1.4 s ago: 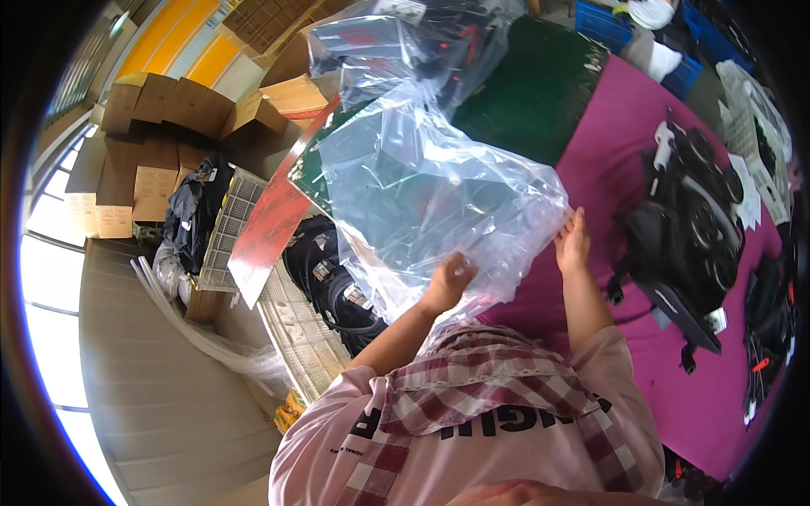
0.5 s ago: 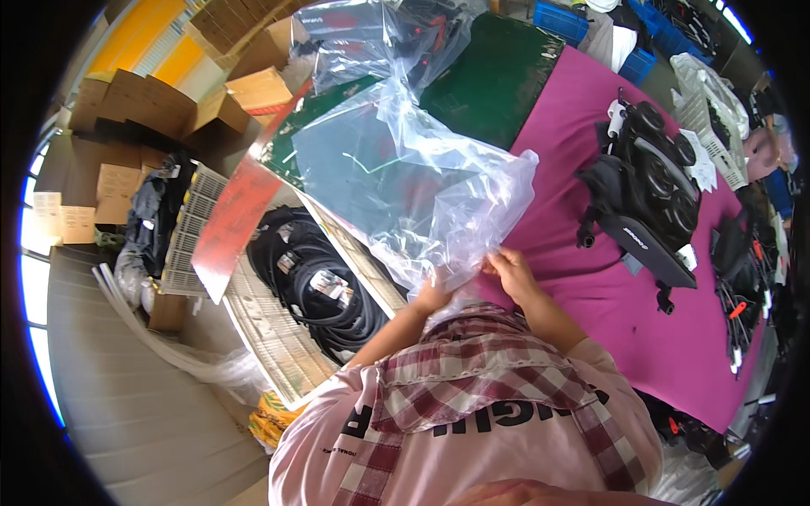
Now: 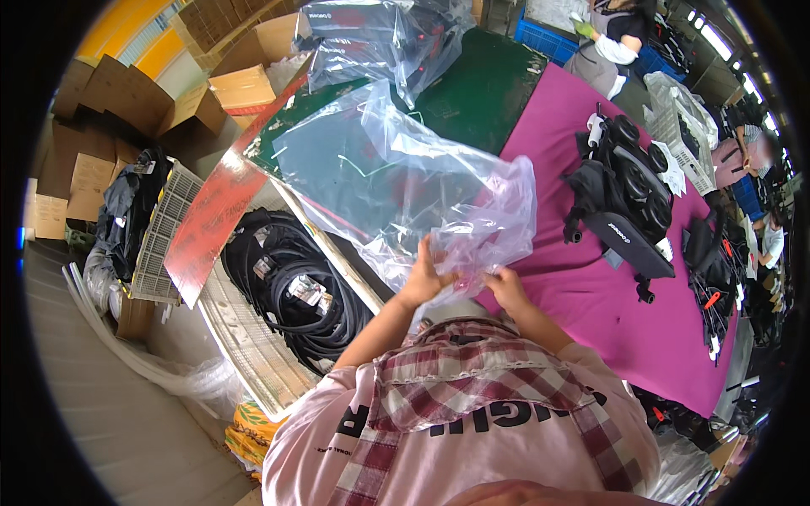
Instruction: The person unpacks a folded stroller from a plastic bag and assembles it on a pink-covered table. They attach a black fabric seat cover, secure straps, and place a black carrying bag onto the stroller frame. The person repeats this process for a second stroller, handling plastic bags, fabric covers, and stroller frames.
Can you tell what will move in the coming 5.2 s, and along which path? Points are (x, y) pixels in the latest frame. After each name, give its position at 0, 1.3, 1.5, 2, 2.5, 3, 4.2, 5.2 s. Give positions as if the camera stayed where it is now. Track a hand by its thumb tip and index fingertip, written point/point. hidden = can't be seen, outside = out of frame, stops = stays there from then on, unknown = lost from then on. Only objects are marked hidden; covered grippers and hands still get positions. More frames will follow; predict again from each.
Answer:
clear plastic bag: (408, 196) (558, 236) (527, 232) (459, 243) (299, 279) (471, 255) (536, 229) (558, 214)
left hand: (458, 274)/(432, 236) (524, 282)/(538, 239) (500, 278)/(518, 248) (393, 330)/(404, 317) (350, 367)/(353, 347) (472, 235)/(474, 188) (493, 222)/(507, 215) (550, 151)/(536, 125)
right hand: (484, 274)/(483, 269) (547, 272)/(544, 259) (576, 249)/(585, 224) (538, 218)/(537, 213) (476, 143)/(471, 134) (493, 339)/(488, 324) (557, 300)/(554, 299) (563, 282)/(562, 278)

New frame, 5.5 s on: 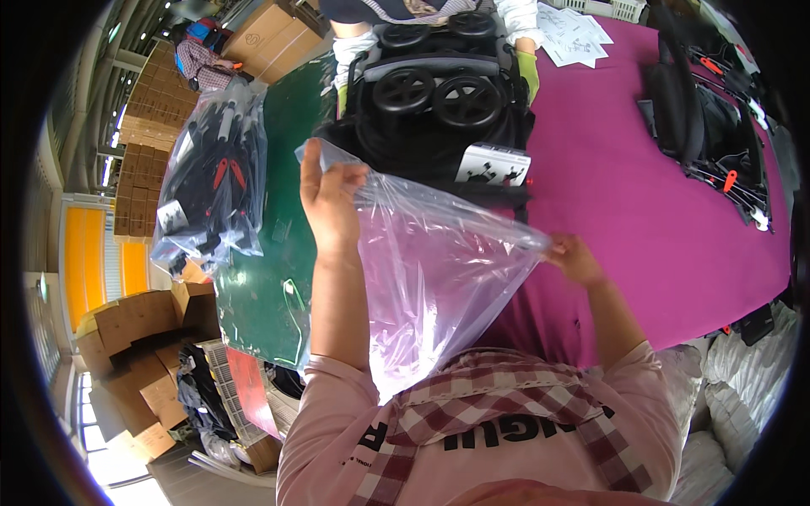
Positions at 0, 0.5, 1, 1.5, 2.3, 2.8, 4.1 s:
clear plastic bag: (424, 259) (440, 214) (448, 205) (430, 195) stops
black stroller frame with handlebar and fabric seat: (709, 120) (709, 120) (709, 120) (709, 120) (709, 120) (722, 140) (656, 240)
left hand: (334, 168)/(318, 145) (335, 83)/(322, 84) (398, 162)/(395, 131) (496, 311)/(505, 286) (499, 329)/(498, 319) (505, 346)/(499, 341) (503, 288)/(516, 290)
right hand: (540, 253)/(541, 249) (535, 189)/(521, 190) (550, 125)/(553, 127) (538, 297)/(538, 296) (572, 309)/(572, 308) (671, 150)/(686, 136) (550, 321)/(572, 297)

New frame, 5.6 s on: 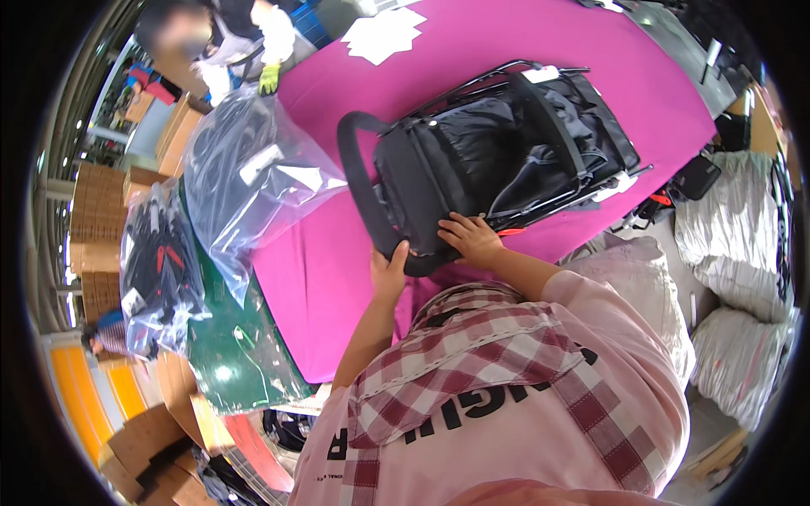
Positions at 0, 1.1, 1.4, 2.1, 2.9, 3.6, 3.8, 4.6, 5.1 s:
black stroller frame with handlebar and fabric seat: (494, 164) (488, 166) (485, 159) (484, 160) (480, 159) (409, 183) (367, 150) stops
left hand: (405, 243)/(399, 238) (431, 274)/(424, 255) (440, 268)/(431, 254) (433, 263)/(423, 253) (406, 252)/(401, 245) (386, 291)/(387, 287) (395, 297)/(397, 293) (365, 262)/(368, 250) (386, 274)/(392, 266)
right hand: (459, 264)/(441, 233) (564, 177)/(582, 166) (565, 176)/(585, 163) (563, 175)/(583, 164) (547, 183)/(570, 171) (556, 191)/(561, 188) (572, 225)/(581, 225) (402, 282)/(400, 267) (492, 267)/(498, 264)

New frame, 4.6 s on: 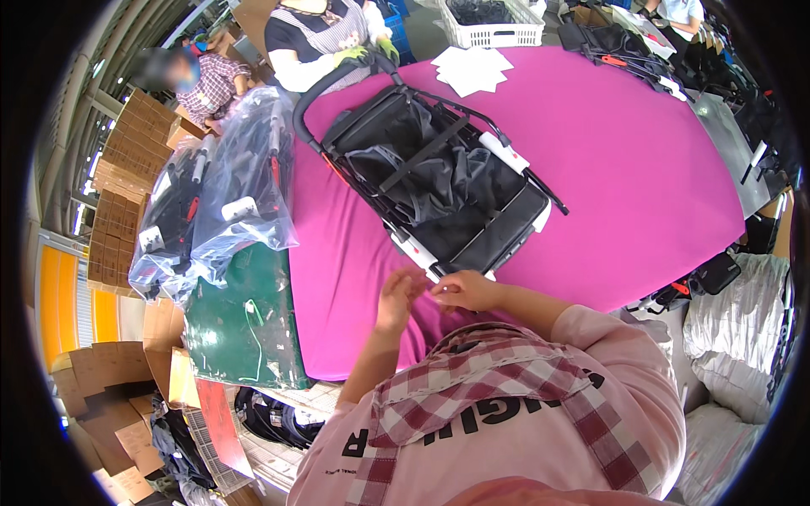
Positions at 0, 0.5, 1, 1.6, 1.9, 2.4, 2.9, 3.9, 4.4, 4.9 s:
black bebest fabric carrying bag: (706, 278) (706, 278) (706, 278) (706, 278) (706, 278) (706, 278) (706, 278) (712, 278) (694, 315) (699, 312)
left hand: (408, 278)/(413, 268) (422, 296)/(429, 289) (490, 294)/(496, 289) (515, 289)/(517, 282) (516, 282)/(517, 275) (543, 278)/(541, 271) (585, 281)/(581, 276) (578, 302)/(572, 297) stops
right hand: (439, 306)/(438, 292) (520, 315)/(524, 313) (538, 326)/(539, 323) (592, 287)/(593, 287) (586, 317)/(586, 314) (667, 285)/(673, 281) (703, 268)/(695, 273) (688, 271)/(684, 277) (673, 348)/(669, 353) (673, 345)/(671, 347)

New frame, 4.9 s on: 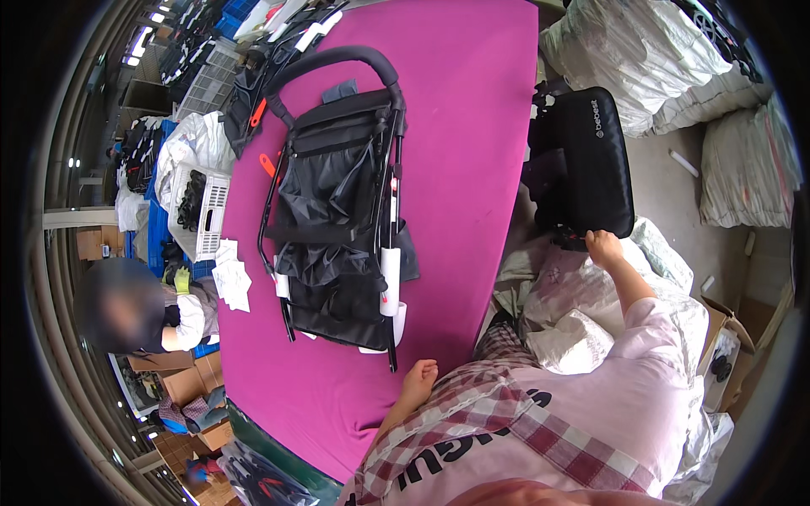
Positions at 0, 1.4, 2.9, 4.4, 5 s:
black bebest fabric carrying bag: (585, 164) (577, 159) (569, 139) (618, 128) (591, 280)
left hand: (435, 369)/(434, 362) (432, 369)/(430, 363) (463, 317)/(459, 311) (476, 310)/(472, 304) (461, 359)/(460, 349)
right hand: (590, 240)/(592, 240) (586, 228)/(587, 226) (566, 208)/(570, 197) (625, 183)/(621, 164) (599, 370)/(606, 336)

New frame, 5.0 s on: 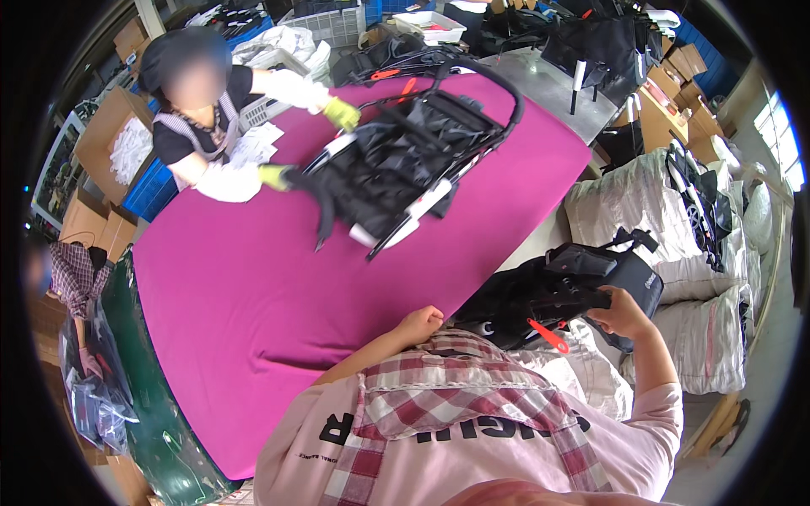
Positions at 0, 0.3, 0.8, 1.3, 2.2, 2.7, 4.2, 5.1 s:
black bebest fabric carrying bag: (570, 293) (545, 305) (560, 280) (551, 282) (537, 289) (541, 298) (350, 306) (241, 254)
left hand: (440, 322)/(439, 315) (416, 336)/(415, 320) (499, 331)/(505, 306) (489, 338)/(488, 321) (497, 336)/(482, 336) (494, 355)/(479, 349) (373, 414)/(356, 400) (307, 367)/(327, 359)
right hand: (590, 313)/(592, 297) (520, 340)/(524, 315) (506, 334)/(506, 313) (504, 347)/(505, 329) (564, 226)/(575, 206) (577, 245)/(584, 241) (519, 239)/(515, 210) (262, 314)/(229, 295)

